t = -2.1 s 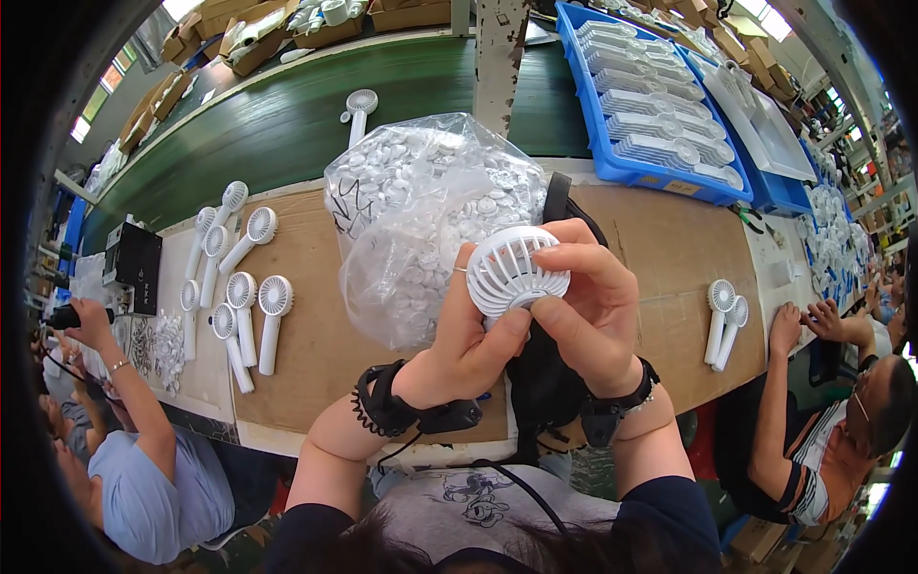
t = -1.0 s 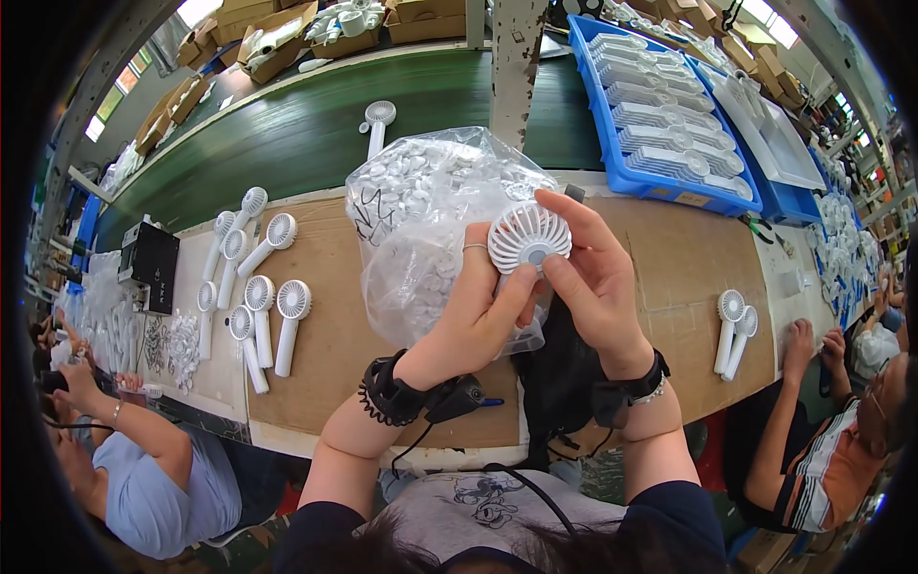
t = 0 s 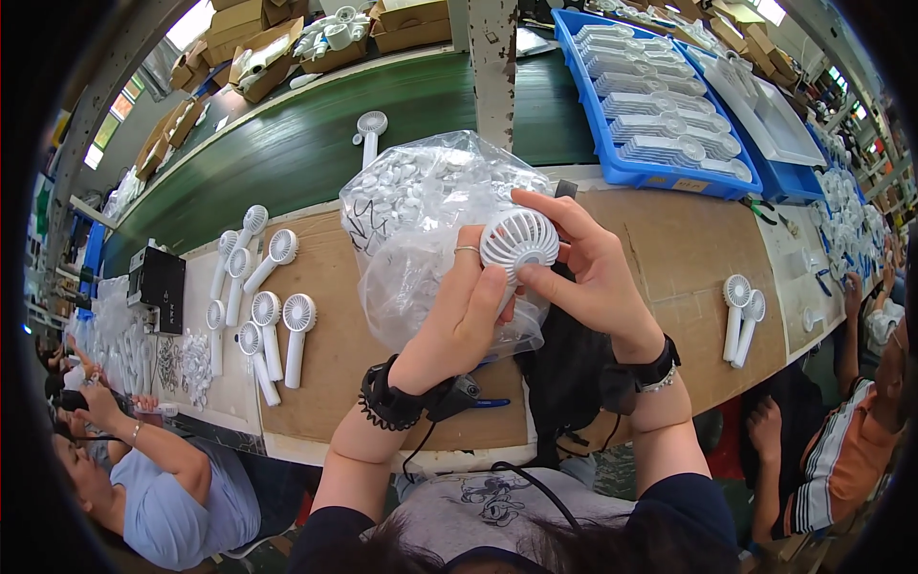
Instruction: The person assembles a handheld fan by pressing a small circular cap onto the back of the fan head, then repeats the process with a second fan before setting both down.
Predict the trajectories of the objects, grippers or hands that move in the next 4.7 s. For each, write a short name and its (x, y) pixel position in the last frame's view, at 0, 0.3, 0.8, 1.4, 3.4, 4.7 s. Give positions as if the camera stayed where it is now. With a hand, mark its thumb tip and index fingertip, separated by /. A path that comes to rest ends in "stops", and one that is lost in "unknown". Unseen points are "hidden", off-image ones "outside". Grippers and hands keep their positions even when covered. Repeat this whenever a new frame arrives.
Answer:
white handheld fan: (516, 255) (514, 259) (512, 257) (511, 262) (244, 349) (233, 360)
white handheld fan: (734, 313) (734, 313) (734, 313) (734, 313) (734, 313) (492, 232)
white handheld fan: (749, 324) (749, 324) (749, 324) (749, 324) (749, 324) (536, 211)
left hand: (495, 262)/(511, 243) (511, 295)/(502, 237) (508, 297)/(495, 235) (559, 336)/(484, 231) (251, 357)/(229, 339) (526, 305)/(516, 239)
right hand: (524, 275)/(518, 196) (517, 279)/(511, 205) (516, 277)/(511, 202) (516, 283)/(510, 213) (596, 333)/(603, 268) (531, 296)/(545, 254)

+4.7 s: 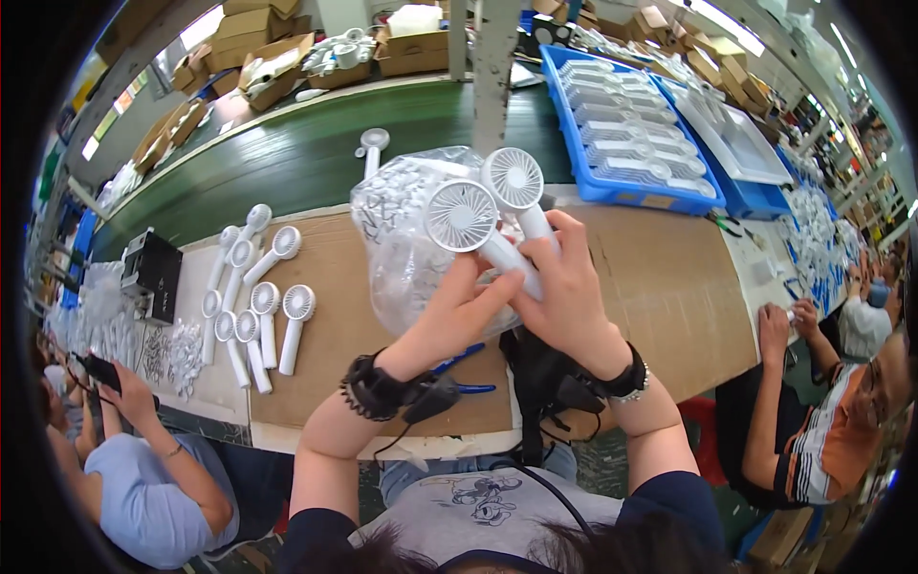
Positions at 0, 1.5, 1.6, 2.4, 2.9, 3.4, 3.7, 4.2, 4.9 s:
white handheld fan: (482, 237) (453, 212) (457, 215) (451, 213) (449, 214) (451, 214) (446, 213) (409, 205) (403, 201)
white handheld fan: (525, 205) (531, 183) (530, 185) (525, 188) (525, 190) (528, 192) (530, 190) (534, 187) (545, 180)
left hand: (515, 282)/(507, 231) (458, 223)/(464, 192) (458, 221)/(469, 196) (452, 221)/(462, 194) (449, 216)/(461, 190) (448, 215)/(462, 194) (443, 214)/(460, 197) (393, 195)/(436, 191) (386, 193)/(427, 186)
right hand: (519, 279)/(531, 242) (540, 206)/(517, 193) (542, 207)/(519, 193) (537, 207)/(512, 186) (538, 202)/(512, 186) (539, 204)/(513, 189) (543, 200)/(514, 187) (551, 197)/(516, 185) (565, 189)/(521, 180)

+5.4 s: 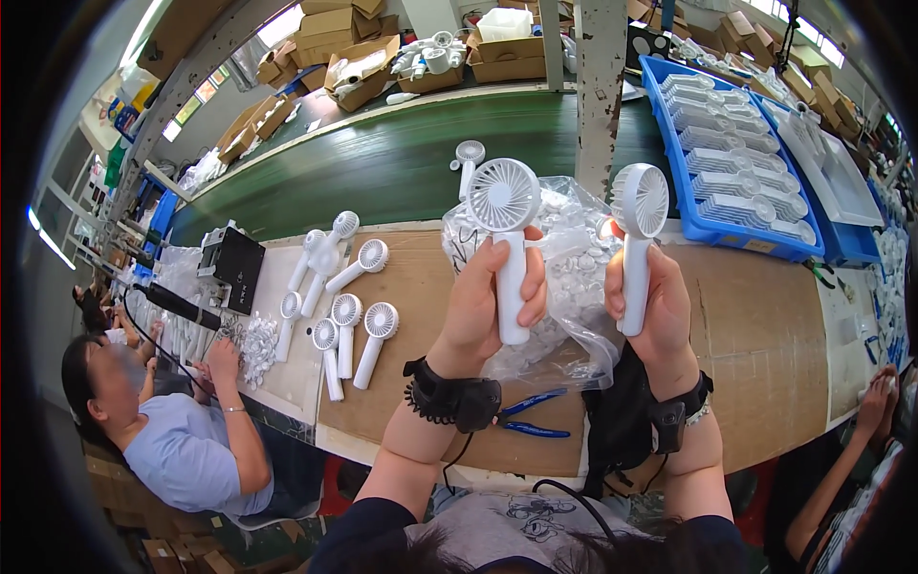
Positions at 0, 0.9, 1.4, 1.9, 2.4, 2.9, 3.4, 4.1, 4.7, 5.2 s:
white handheld fan: (506, 235) (517, 241) (518, 242) (518, 242) (517, 239) (521, 240) (525, 242) (534, 242) (598, 285) (639, 283)
white handheld fan: (637, 237) (638, 235) (637, 237) (635, 237) (633, 234) (630, 234) (631, 236) (599, 261) hidden hidden
left hand: (497, 239)/(538, 234) (514, 251)/(546, 243) (516, 253)/(547, 245) (515, 245)/(548, 241) (513, 245)/(548, 237) (523, 258)/(549, 239) (528, 263)/(551, 241) (541, 278)/(526, 233) (584, 323)/(573, 274) (588, 322)/(591, 273)
right hand: (655, 240)/(611, 233) (657, 240)/(615, 235) (656, 241)/(613, 234) (653, 239)/(610, 232) (648, 241)/(611, 227) (641, 249)/(612, 231) (643, 250)/(609, 225) (611, 279)/(615, 242) (593, 310)/(616, 213) (620, 305)/(649, 210)

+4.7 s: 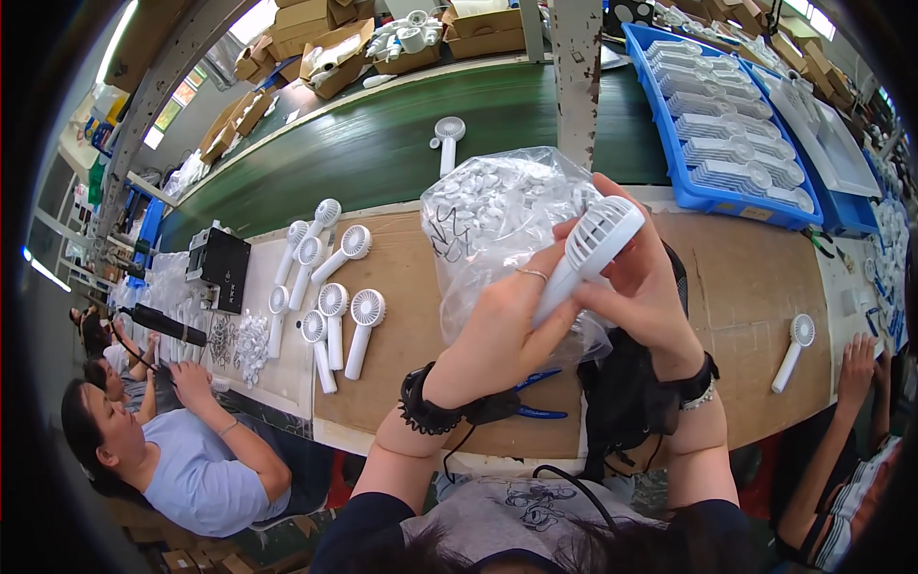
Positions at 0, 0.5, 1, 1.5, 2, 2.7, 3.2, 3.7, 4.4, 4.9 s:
white handheld fan: (585, 258) (629, 254) (634, 257) (618, 262) (642, 316) (632, 339) (631, 303) stops
left hand: (573, 300)/(558, 247) (576, 298)/(575, 246) (581, 300)/(582, 247) (591, 326)/(605, 295) (628, 355)/(635, 336) (628, 327)/(653, 362) (629, 332)/(635, 325) (628, 327)/(620, 319) (624, 328)/(617, 310) (627, 333)/(622, 302)
right hand: (581, 286)/(601, 181) (609, 279)/(636, 176) (612, 283)/(655, 189) (619, 289)/(624, 178) (706, 279)/(663, 294) (722, 306)/(666, 323) (708, 252)/(667, 228) (708, 249)/(661, 224) (717, 263)/(665, 232) (720, 265)/(667, 233)

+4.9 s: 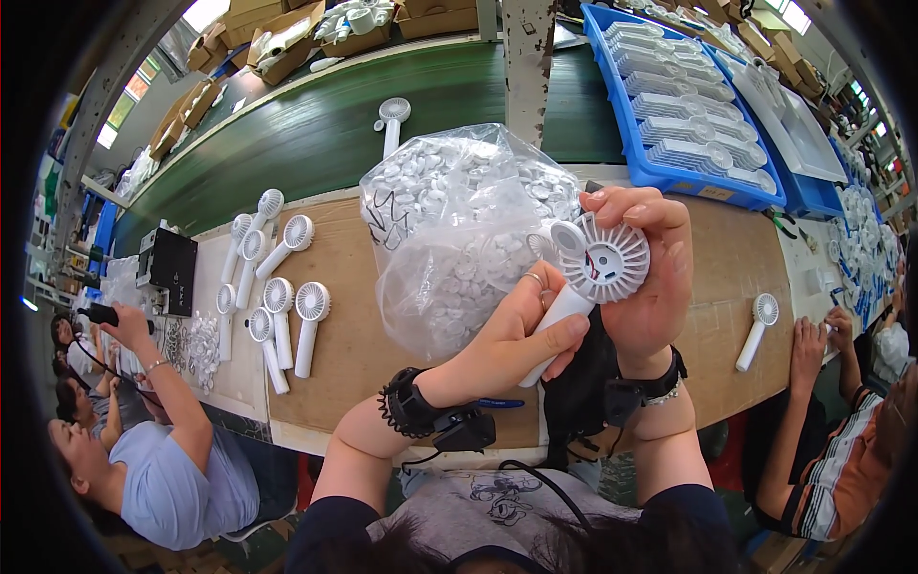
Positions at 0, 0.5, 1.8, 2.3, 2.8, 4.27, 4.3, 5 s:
white handheld fan: (585, 287) (584, 287) (559, 295) (522, 263) (514, 253) (507, 249) (507, 249) (515, 251)
left hand: (583, 323)/(576, 288) (582, 322)/(577, 288) (569, 303)/(574, 257) (532, 269)/(531, 227) (537, 285)/(511, 217) (535, 279)/(493, 205) (534, 278)/(492, 204) (541, 284)/(515, 215)

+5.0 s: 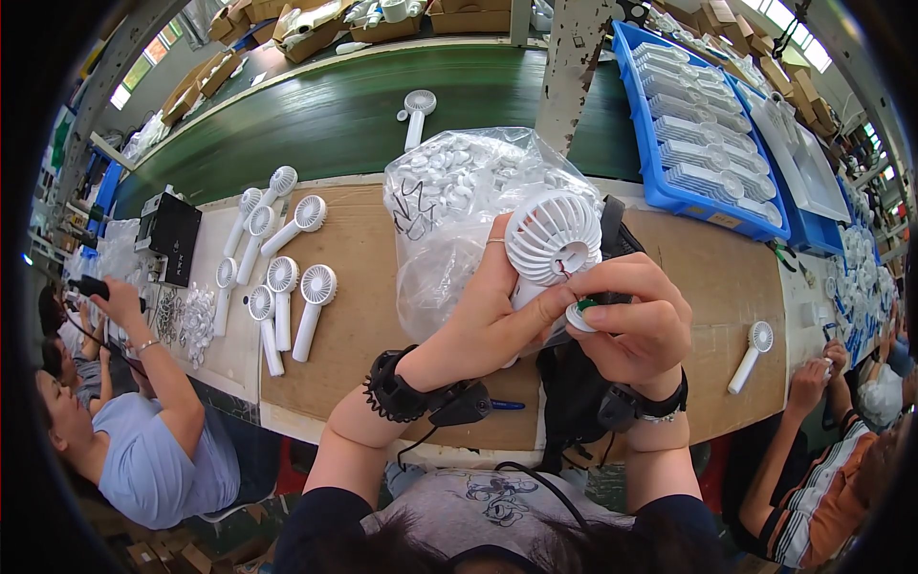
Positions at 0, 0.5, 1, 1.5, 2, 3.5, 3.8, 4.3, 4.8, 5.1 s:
white handheld fan: (546, 254) (544, 255) (550, 265) (555, 275) (558, 275) (557, 281) (559, 278) stops
left hand: (566, 288)/(546, 219) (566, 295)/(536, 211) (566, 324)/(534, 215) (583, 356)/(548, 223) (578, 333)/(554, 228) (562, 321)/(557, 262) (562, 319)/(561, 259) (560, 319)/(561, 259) (562, 307)/(561, 250) (565, 300)/(568, 250)
right hand: (571, 318)/(591, 310) (568, 321)/(592, 305) (570, 326)/(595, 308) (573, 329)/(597, 320) (572, 322)/(598, 314) (570, 311)/(602, 300) (574, 305)/(602, 299) (578, 301)/(602, 284) (583, 301)/(583, 247) (581, 293)/(582, 248)

